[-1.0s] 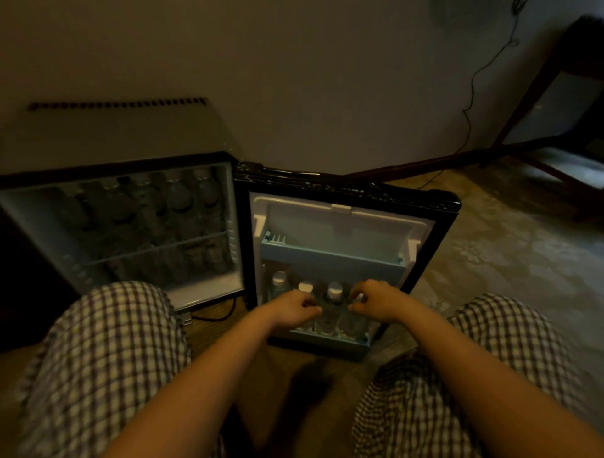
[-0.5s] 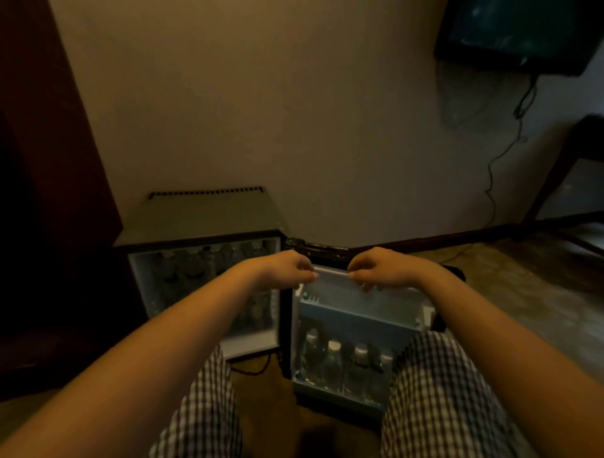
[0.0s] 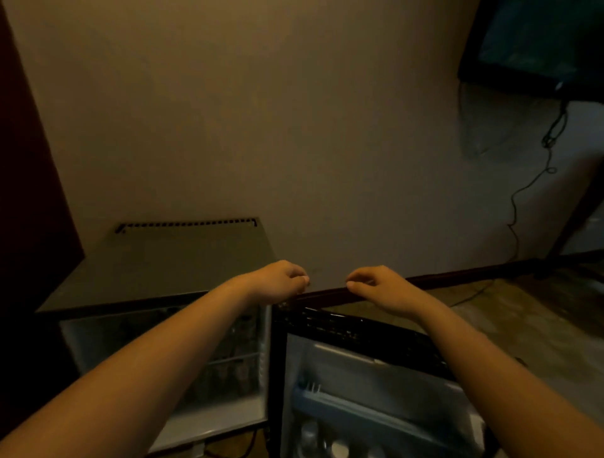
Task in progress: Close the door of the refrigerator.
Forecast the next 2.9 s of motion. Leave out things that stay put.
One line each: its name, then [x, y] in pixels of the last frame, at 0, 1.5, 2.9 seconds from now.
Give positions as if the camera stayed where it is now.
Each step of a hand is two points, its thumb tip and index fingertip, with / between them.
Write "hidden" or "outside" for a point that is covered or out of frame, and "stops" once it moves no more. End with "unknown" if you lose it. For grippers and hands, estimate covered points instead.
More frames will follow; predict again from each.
black mini fridge door: [382, 387] outside [202, 405]
left hand: [307, 279]/[307, 288] [303, 390]/[274, 350] [135, 316]/[141, 285]
right hand: [345, 284]/[341, 283] [330, 392]/[333, 409] [182, 319]/[189, 348]

